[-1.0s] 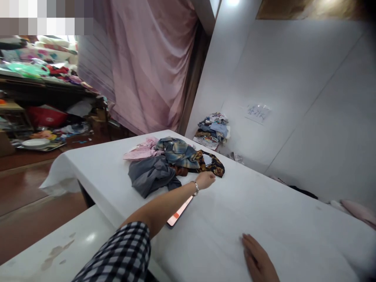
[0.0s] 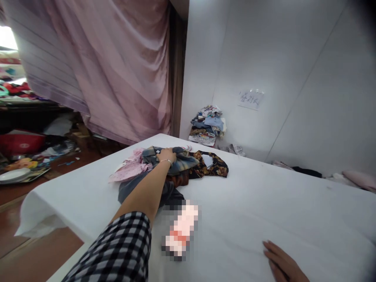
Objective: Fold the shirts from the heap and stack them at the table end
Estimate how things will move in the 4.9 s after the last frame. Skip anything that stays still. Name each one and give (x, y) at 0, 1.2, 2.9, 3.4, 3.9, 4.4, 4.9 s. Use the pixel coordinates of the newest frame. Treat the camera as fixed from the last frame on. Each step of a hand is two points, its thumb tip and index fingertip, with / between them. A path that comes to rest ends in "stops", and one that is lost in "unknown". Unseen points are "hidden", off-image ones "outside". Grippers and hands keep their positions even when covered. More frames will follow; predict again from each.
blue and yellow plaid shirt: (175, 161) (270, 208) (286, 243) (283, 241) (307, 203) (301, 198) (265, 207)
left hand: (176, 153)/(173, 150) (259, 208)/(256, 201) (233, 177)/(229, 169) (275, 205)/(277, 205) (352, 148)/(355, 134) (324, 153)/(322, 132) (267, 213)/(267, 207)

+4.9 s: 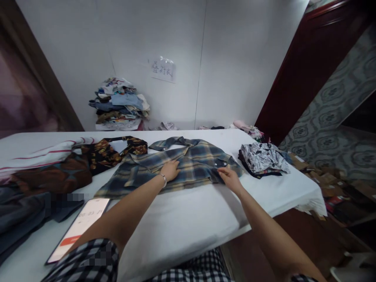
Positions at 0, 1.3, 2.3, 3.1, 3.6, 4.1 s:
blue and yellow plaid shirt: (179, 166) (173, 184) (175, 186) (178, 185) (176, 184) (175, 181)
left hand: (181, 170)/(181, 165) (167, 219)/(177, 212) (155, 201)/(155, 195) (158, 212)/(157, 204) (155, 222)/(156, 225) (141, 164)/(149, 166)
right hand: (219, 173)/(216, 171) (215, 226)/(212, 206) (234, 170)/(234, 165) (210, 227)/(205, 207) (216, 207)/(212, 207) (209, 174)/(206, 168)

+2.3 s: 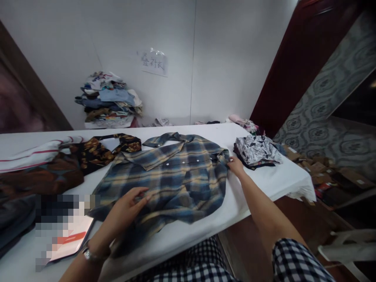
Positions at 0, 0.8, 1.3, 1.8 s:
left hand: (150, 197)/(150, 191) (153, 208)/(153, 200) (151, 217)/(152, 220) (134, 161)/(142, 163)
right hand: (230, 163)/(229, 158) (206, 219)/(201, 200) (211, 199)/(207, 199) (204, 168)/(200, 162)

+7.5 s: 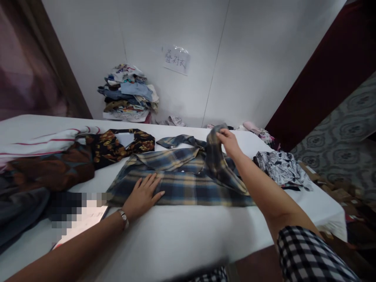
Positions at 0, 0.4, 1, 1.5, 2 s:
blue and yellow plaid shirt: (182, 177) (181, 178) (183, 178) (187, 173) (191, 184)
left hand: (163, 191)/(162, 178) (153, 181)/(147, 173) (147, 187)/(145, 175) (148, 190)/(157, 186) (162, 208)/(164, 200)
right hand: (216, 135)/(215, 136) (209, 184)/(204, 179) (248, 204)/(243, 194) (261, 196)/(253, 189) (264, 200)/(253, 191)

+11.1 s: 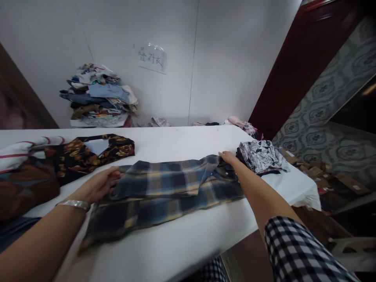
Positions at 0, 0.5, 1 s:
blue and yellow plaid shirt: (167, 192) (176, 192) (175, 189)
left hand: (121, 168)/(120, 174) (145, 177)/(138, 179) (120, 169)/(116, 174)
right hand: (218, 153)/(219, 155) (224, 158)/(224, 157) (225, 160)/(226, 161)

